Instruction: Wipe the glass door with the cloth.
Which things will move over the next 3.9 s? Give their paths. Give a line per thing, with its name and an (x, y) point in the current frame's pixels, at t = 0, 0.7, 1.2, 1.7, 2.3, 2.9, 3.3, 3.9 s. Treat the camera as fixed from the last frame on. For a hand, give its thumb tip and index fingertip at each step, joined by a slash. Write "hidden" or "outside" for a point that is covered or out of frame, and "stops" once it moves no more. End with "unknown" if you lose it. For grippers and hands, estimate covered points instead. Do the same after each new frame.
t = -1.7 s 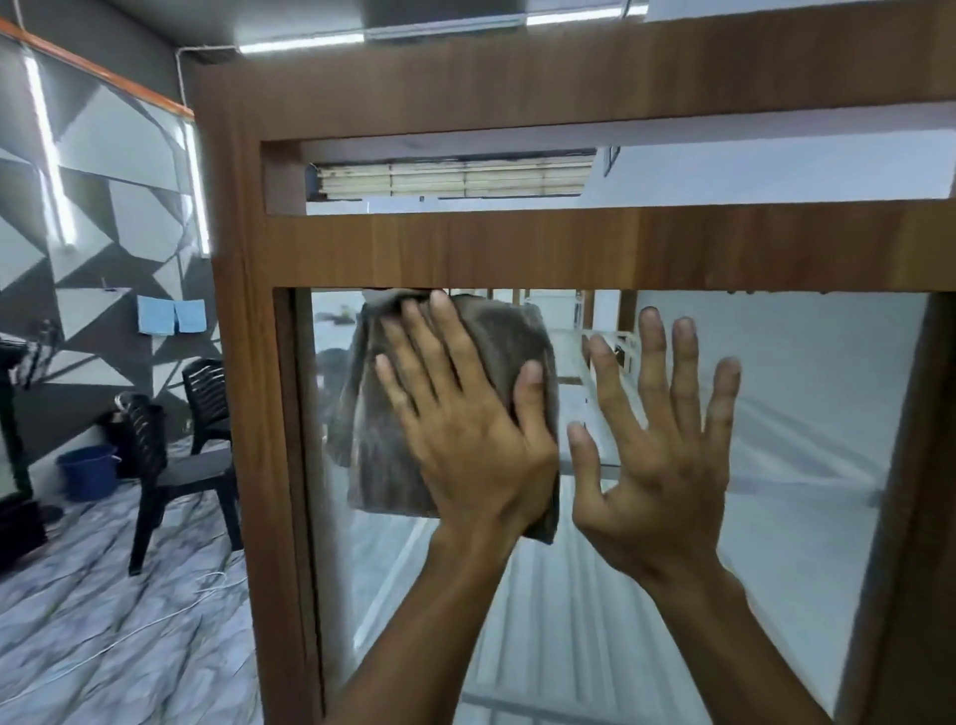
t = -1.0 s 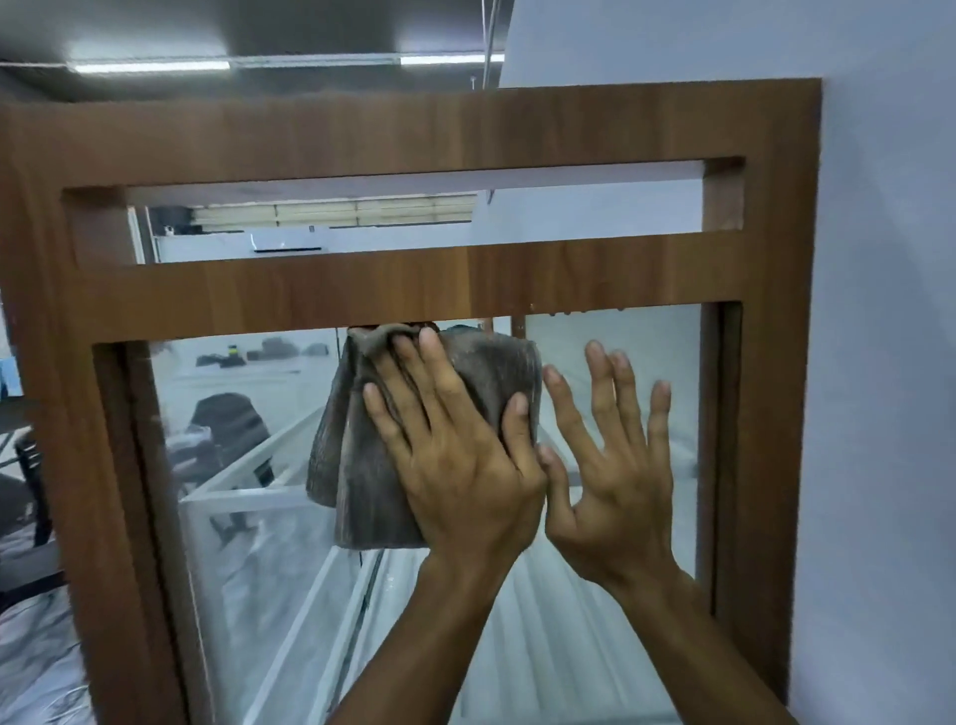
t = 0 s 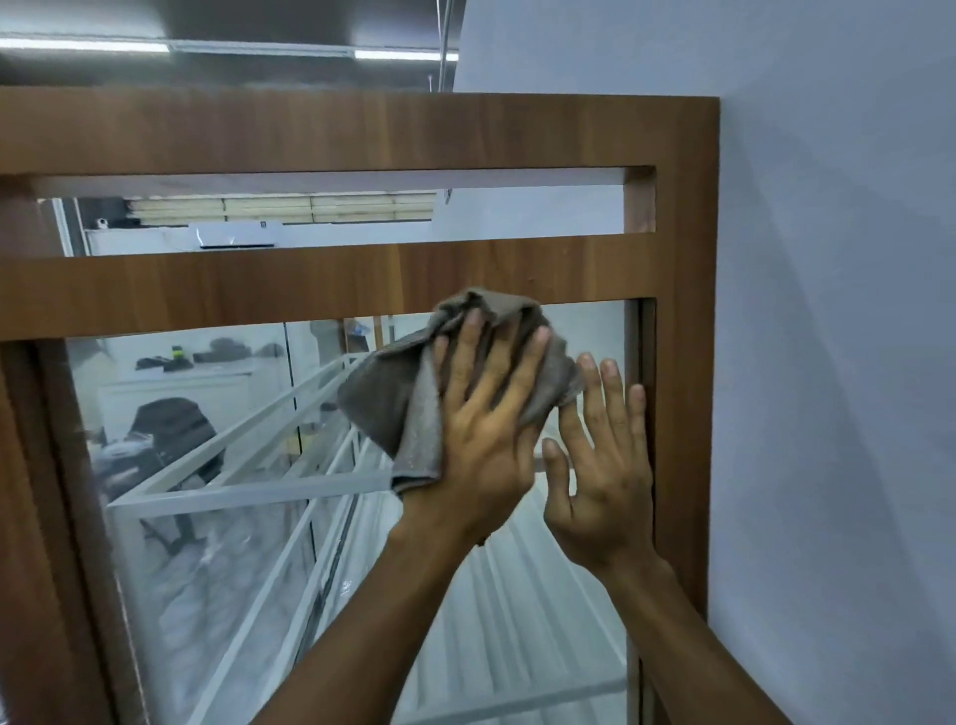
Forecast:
gray cleaning cloth: (456, 389) (546, 382) (441, 405) (274, 431) (126, 453) (129, 503) (268, 505) (117, 493)
left hand: (525, 393)/(523, 319) (626, 400)/(632, 324) (515, 402)/(517, 331) (366, 421)/(338, 342) (231, 432)/(166, 352) (235, 484)/(202, 393) (366, 509)/(338, 421) (245, 477)/(152, 384)
right hand: (553, 429)/(570, 369) (644, 432)/(680, 375) (567, 429)/(606, 364) (426, 444)/(443, 368) (412, 448)/(437, 369) (398, 495)/(418, 397) (400, 503)/(418, 406) (410, 490)/(427, 417)

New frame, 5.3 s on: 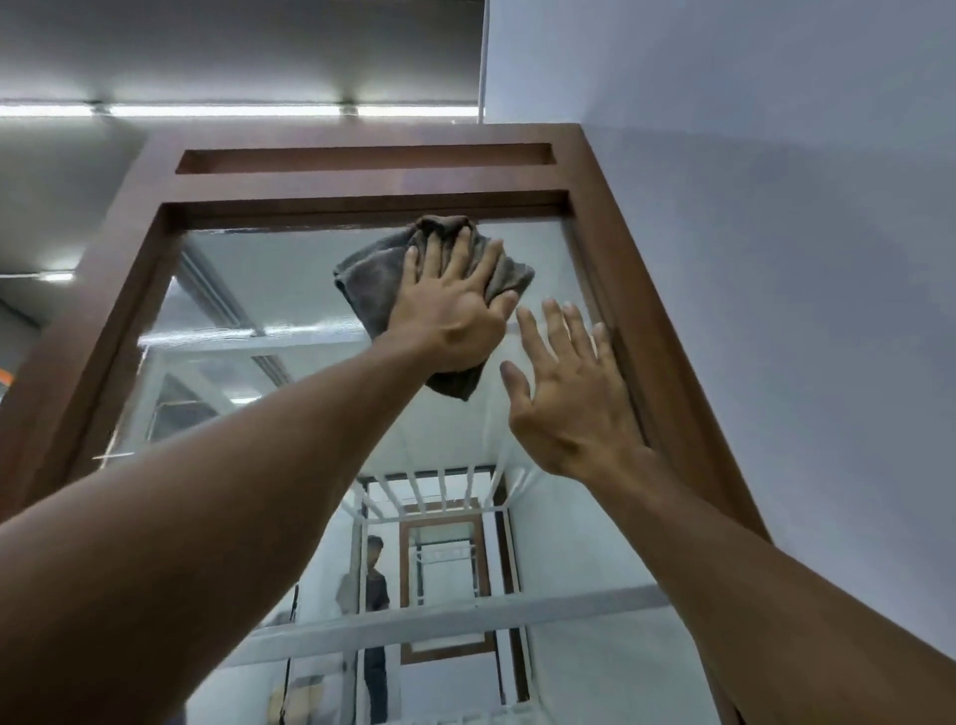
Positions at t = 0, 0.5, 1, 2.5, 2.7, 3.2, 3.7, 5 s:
gray cleaning cloth: (433, 292) (514, 292) (462, 303) (298, 355) (406, 374) (464, 326) (478, 368) (286, 517)
left hand: (510, 288)/(492, 231) (587, 293)/(575, 241) (522, 299)/(510, 243) (397, 339)/(364, 274) (492, 379)/(480, 306) (547, 324)/(530, 264) (555, 373)/(548, 307) (388, 515)/(381, 411)
right hand: (506, 360)/(522, 299) (534, 423)/(549, 348) (530, 428)/(547, 352) (440, 514)/(448, 412) (459, 511)/(470, 411) (499, 537)/(526, 437) (469, 553)/(507, 467) (425, 566)/(428, 454)

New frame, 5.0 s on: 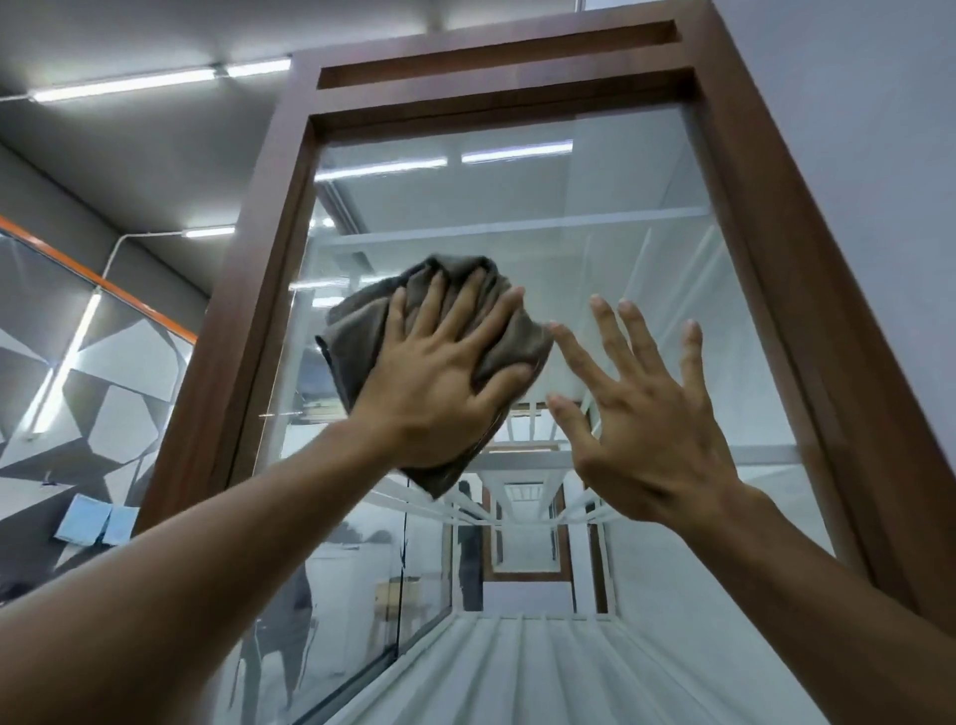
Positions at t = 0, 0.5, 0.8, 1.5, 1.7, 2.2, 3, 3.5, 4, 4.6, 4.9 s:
gray cleaning cloth: (433, 359) (495, 331) (573, 294) (646, 288) (541, 297) (335, 322) (451, 321) (576, 269) (565, 352) (313, 409) (362, 426)
left hand: (518, 360)/(509, 275) (572, 337)/(572, 261) (656, 295)/(649, 226) (739, 298)/(735, 226) (628, 296)/(612, 224) (410, 305)/(389, 241) (526, 317)/(516, 246) (674, 262)/(645, 198) (649, 359)/(645, 282) (392, 386)/(358, 314) (444, 431)/(436, 344)
right hand: (555, 392)/(554, 309) (617, 404)/(626, 317) (642, 416)/(653, 330) (672, 423)/(714, 334) (610, 432)/(640, 343) (541, 452)/(559, 365) (550, 477)/(563, 384) (629, 501)/(671, 407) (619, 519)/(646, 423) (480, 556)/(501, 453) (541, 576)/(558, 467)

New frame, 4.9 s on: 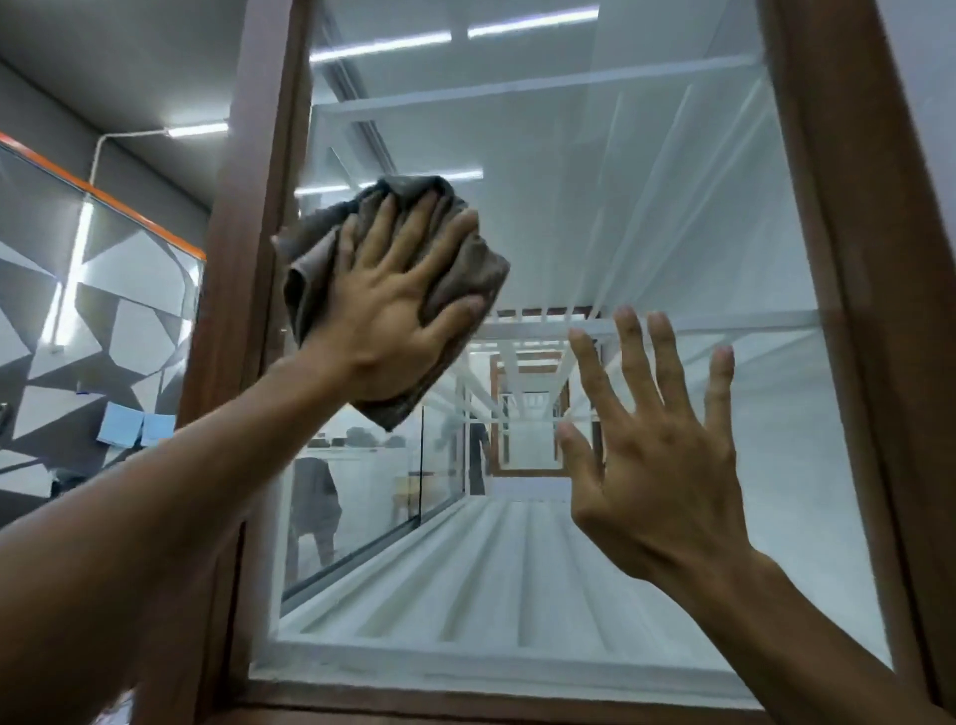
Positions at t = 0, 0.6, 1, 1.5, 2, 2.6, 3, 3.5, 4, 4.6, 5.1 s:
gray cleaning cloth: (391, 292) (638, 265) (731, 288) (489, 334) (440, 396) (550, 339) (692, 334) (531, 409) (315, 468) (469, 480) (591, 475)
left hand: (472, 295)/(461, 209) (761, 278)/(746, 183) (851, 313)/(841, 218) (572, 342)/(561, 252) (541, 407)/(526, 310) (648, 356)/(632, 262) (809, 354)/(799, 270) (617, 427)/(607, 335) (397, 455)/(362, 372) (556, 506)/(545, 406) (691, 501)/(671, 397)
right hand: (565, 421)/(584, 327) (684, 464)/(738, 371) (728, 498)/(787, 400) (576, 468)/(604, 369) (571, 496)/(593, 392) (713, 525)/(754, 424) (732, 526)/(804, 432) (633, 510)/(678, 404) (539, 527)/(571, 415) (591, 527)/(582, 430) (760, 536)/(784, 435)

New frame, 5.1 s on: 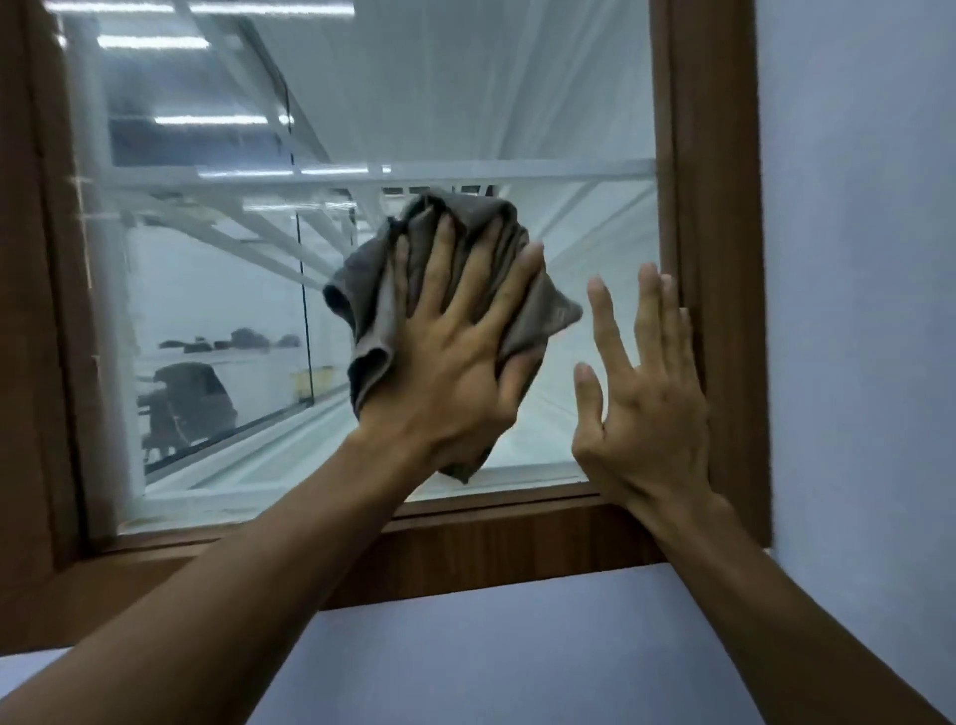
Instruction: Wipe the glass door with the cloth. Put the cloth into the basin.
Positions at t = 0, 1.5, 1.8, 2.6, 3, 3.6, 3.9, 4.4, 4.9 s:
gray cleaning cloth: (448, 317) hidden (322, 458) (458, 355) (363, 312) (171, 389) outside outside outside

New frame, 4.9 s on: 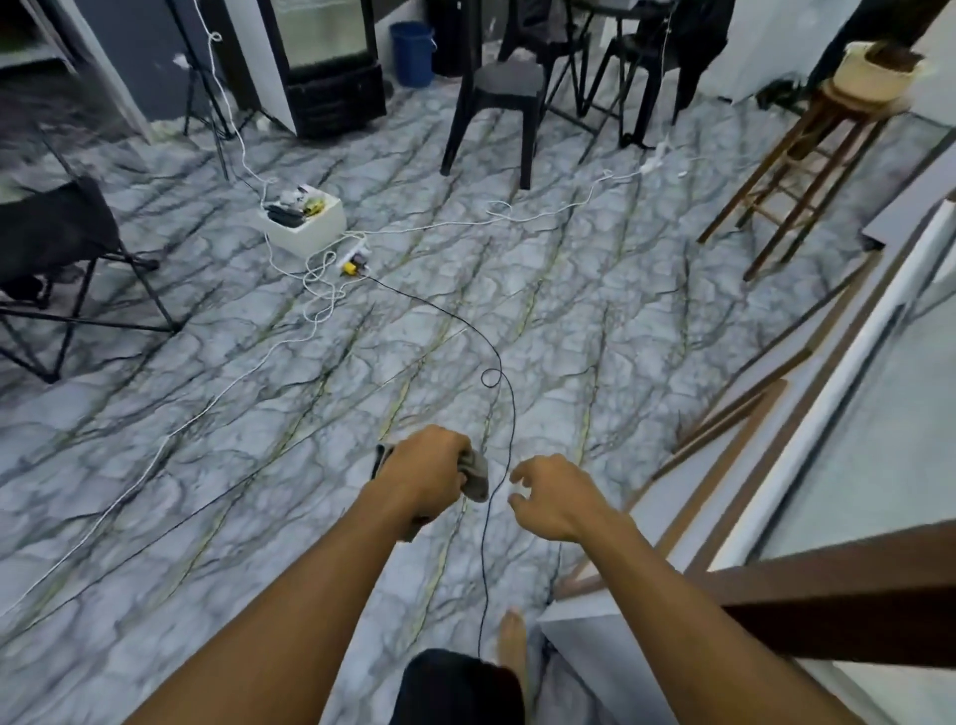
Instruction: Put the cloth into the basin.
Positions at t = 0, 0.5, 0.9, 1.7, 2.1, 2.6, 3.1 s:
gray cleaning cloth: (433, 478) (443, 345) (493, 259) (707, 135) (785, 100) (848, 64) (887, 46)
left hand: (456, 469)/(459, 462) (452, 343)/(459, 347) (513, 252)/(522, 254) (722, 133)/(723, 136) (800, 94)/(800, 98) (870, 59)/(875, 55) (886, 33)/(886, 33)
right hand: (512, 492)/(514, 470) (524, 361)/(527, 360) (558, 271)/(561, 275) (752, 148)/(748, 158) (816, 109)/(813, 120) (874, 59)/(872, 58) (908, 44)/(907, 47)

